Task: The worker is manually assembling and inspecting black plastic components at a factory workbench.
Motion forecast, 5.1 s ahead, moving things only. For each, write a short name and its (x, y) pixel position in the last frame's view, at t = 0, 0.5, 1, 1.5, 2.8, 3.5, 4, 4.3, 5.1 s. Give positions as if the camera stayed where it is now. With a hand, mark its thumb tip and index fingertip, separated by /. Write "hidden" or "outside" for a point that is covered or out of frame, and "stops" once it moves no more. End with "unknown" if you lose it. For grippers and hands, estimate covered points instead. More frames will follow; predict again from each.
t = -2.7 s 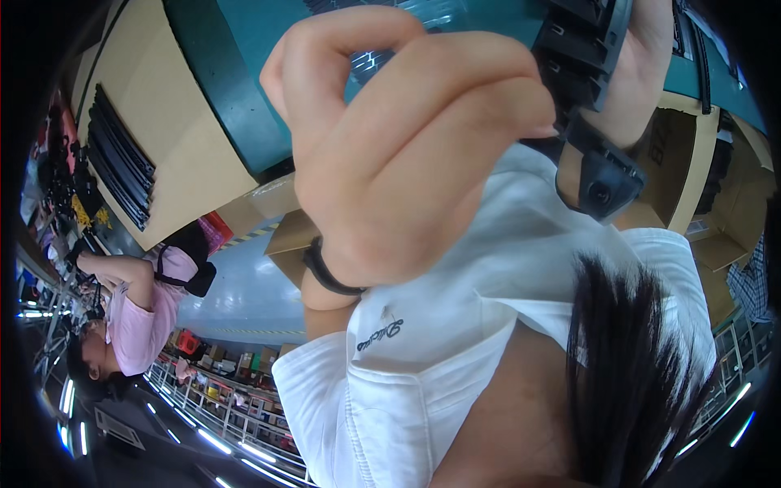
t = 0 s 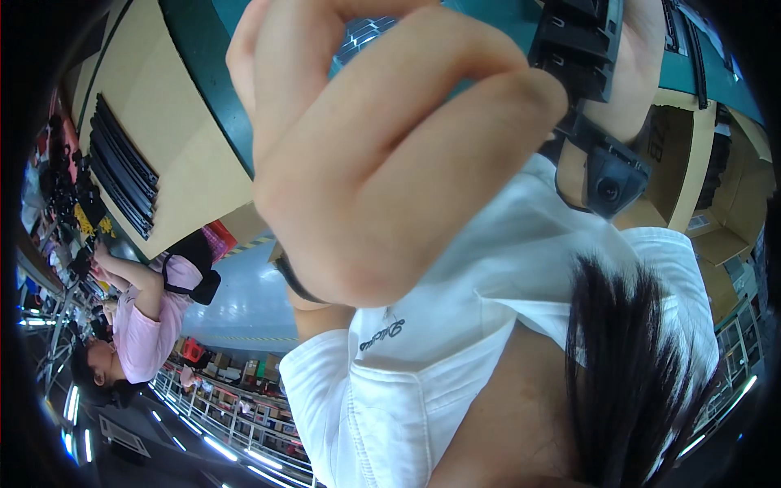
bundle of curved black plastic strips: (578, 39) (584, 47) (576, 47) (582, 41) outside (120, 105) (113, 178) (91, 173) hidden
left hand: (449, 105)/(477, 89) (433, 105)/(459, 90) (485, 130)/(515, 94) (494, 120)/(525, 94) (512, 67)/outside (179, 124)/(179, 117) (135, 185)/(106, 187) (148, 110)/(103, 100) unknown

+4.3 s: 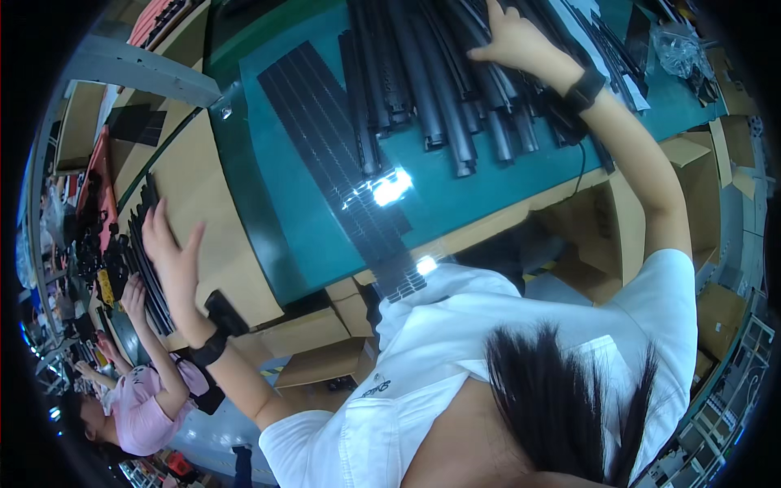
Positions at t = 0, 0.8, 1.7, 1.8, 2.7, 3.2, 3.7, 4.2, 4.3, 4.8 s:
bundle of curved black plastic strips: hidden (470, 106) (380, 129) (381, 154) (446, 137) (440, 185) (428, 181) (438, 192) (437, 193) (435, 183)
left hand: (196, 223)/(162, 196) (493, 152)/(441, 81) (339, 150)/(394, 157) (328, 150)/(398, 156) (410, 208)/(435, 187) (379, 197)/(441, 203) (397, 199)/(447, 205) (412, 205)/(447, 202) (413, 198)/(454, 194) (415, 214)/(455, 203)
right hand: (470, 55)/(496, 5) (456, 64)/(450, 48) (463, 121)/(413, 92) (456, 125)/(409, 109) (481, 79)/(454, 63) (441, 117)/(402, 130) (453, 103)/(407, 102) (448, 175)/(419, 158) (451, 174)/(422, 158) (463, 164)/(422, 125)

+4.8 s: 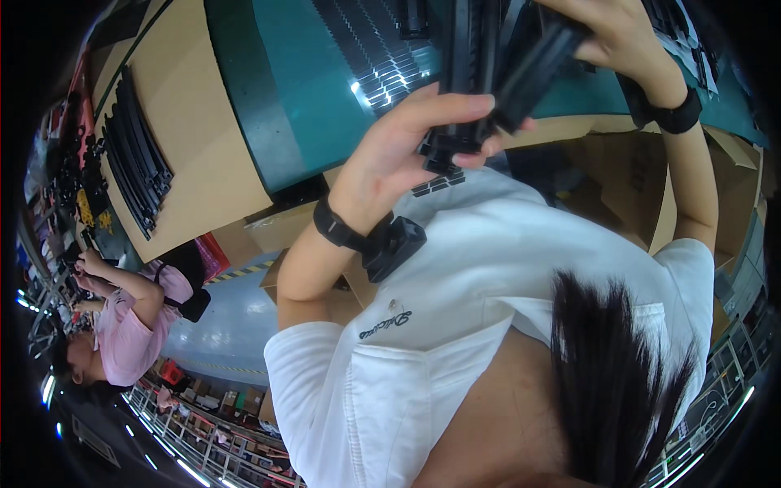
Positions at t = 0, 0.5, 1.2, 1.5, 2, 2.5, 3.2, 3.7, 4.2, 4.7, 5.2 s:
bundle of curved black plastic strips: (491, 59) (459, 55) (475, 51) (461, 59) (466, 67) (467, 79) (465, 75) (435, 71) (467, 76) (465, 68) (476, 71)
left hand: (463, 87)/(509, 90) (483, 103)/(505, 96) (491, 88)/(465, 63) (469, 75)/(451, 55) (461, 115)/(453, 72) (445, 82)/(484, 88) (481, 101)/(469, 91) (439, 96)/(446, 85) (475, 102)/(485, 91) (474, 94)/(466, 81) (491, 105)/(474, 82)
right hand: (526, 48)/outside (514, 54)/outside (512, 2)/outside (469, 8)/outside outside outside outside outside outside (490, 0)/outside (482, 14)/outside

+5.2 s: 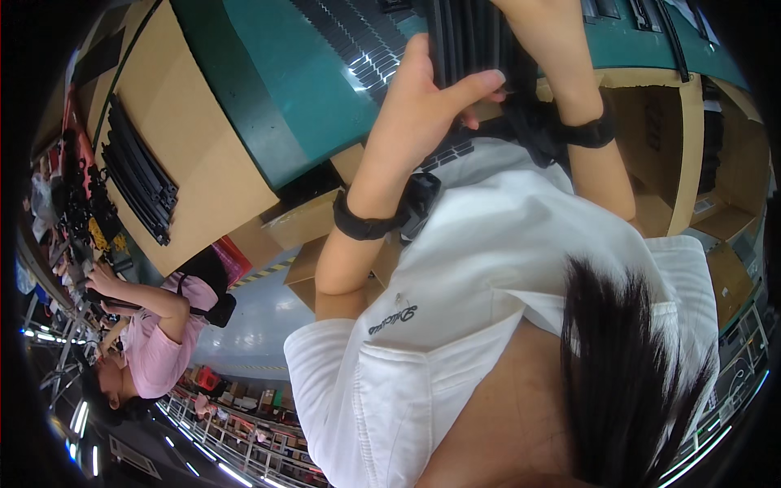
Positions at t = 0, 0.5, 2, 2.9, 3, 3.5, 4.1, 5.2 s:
bundle of curved black plastic strips: (471, 34) (474, 43) (479, 32) (480, 21) (470, 21) (497, 11) (553, 60) (539, 58)
left hand: (492, 67)/(470, 46) (494, 71)/(484, 46) (476, 62)/(495, 73) (479, 74)/(502, 78) (479, 59)/(498, 72) (542, 75)/(537, 74) (545, 116)/(580, 131) (413, 71)/(402, 63)
right hand: outside outside outside outside outside outside (625, 11)/outside outside

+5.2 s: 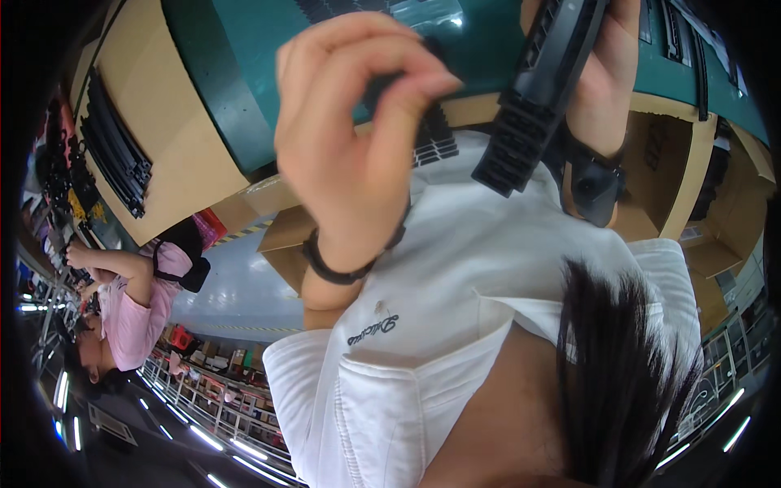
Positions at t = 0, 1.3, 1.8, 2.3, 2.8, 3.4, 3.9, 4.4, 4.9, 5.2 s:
bundle of curved black plastic strips: (552, 67) (550, 81) (544, 80) (561, 76) (569, 59) (567, 72) (569, 80) (575, 84) (592, 106) (579, 85)
left hand: (402, 67)/(390, 58) (465, 107)/(464, 88) (511, 107)/(507, 84) (413, 41)/outside (420, 39)/(417, 40) (465, 90)/(473, 84) (470, 97)/(475, 96) (506, 122)/(527, 112) (518, 89)/(526, 72) (552, 117)/(526, 122)

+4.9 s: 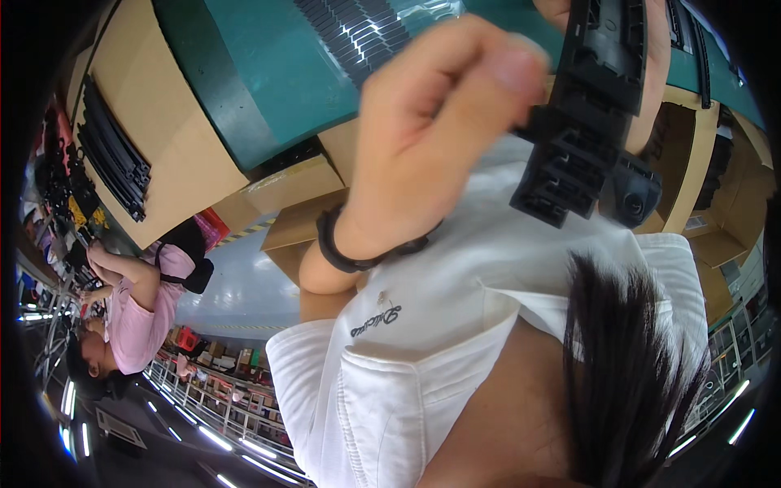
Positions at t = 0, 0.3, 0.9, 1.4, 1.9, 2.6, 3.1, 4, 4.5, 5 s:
bundle of curved black plastic strips: (596, 91) (582, 69) (572, 55) (572, 62) (587, 61) (591, 67) (594, 69) (594, 58) (592, 68) (597, 70)
left hand: (520, 67)/(527, 54) (556, 101)/(529, 107) (422, 38)/(416, 32) (388, 40)/(379, 34) (483, 105)/(499, 97) (512, 117)/(534, 95) (534, 125)/(575, 111) (433, 46)/(421, 39) (463, 85)/(458, 75) (506, 116)/(504, 108)

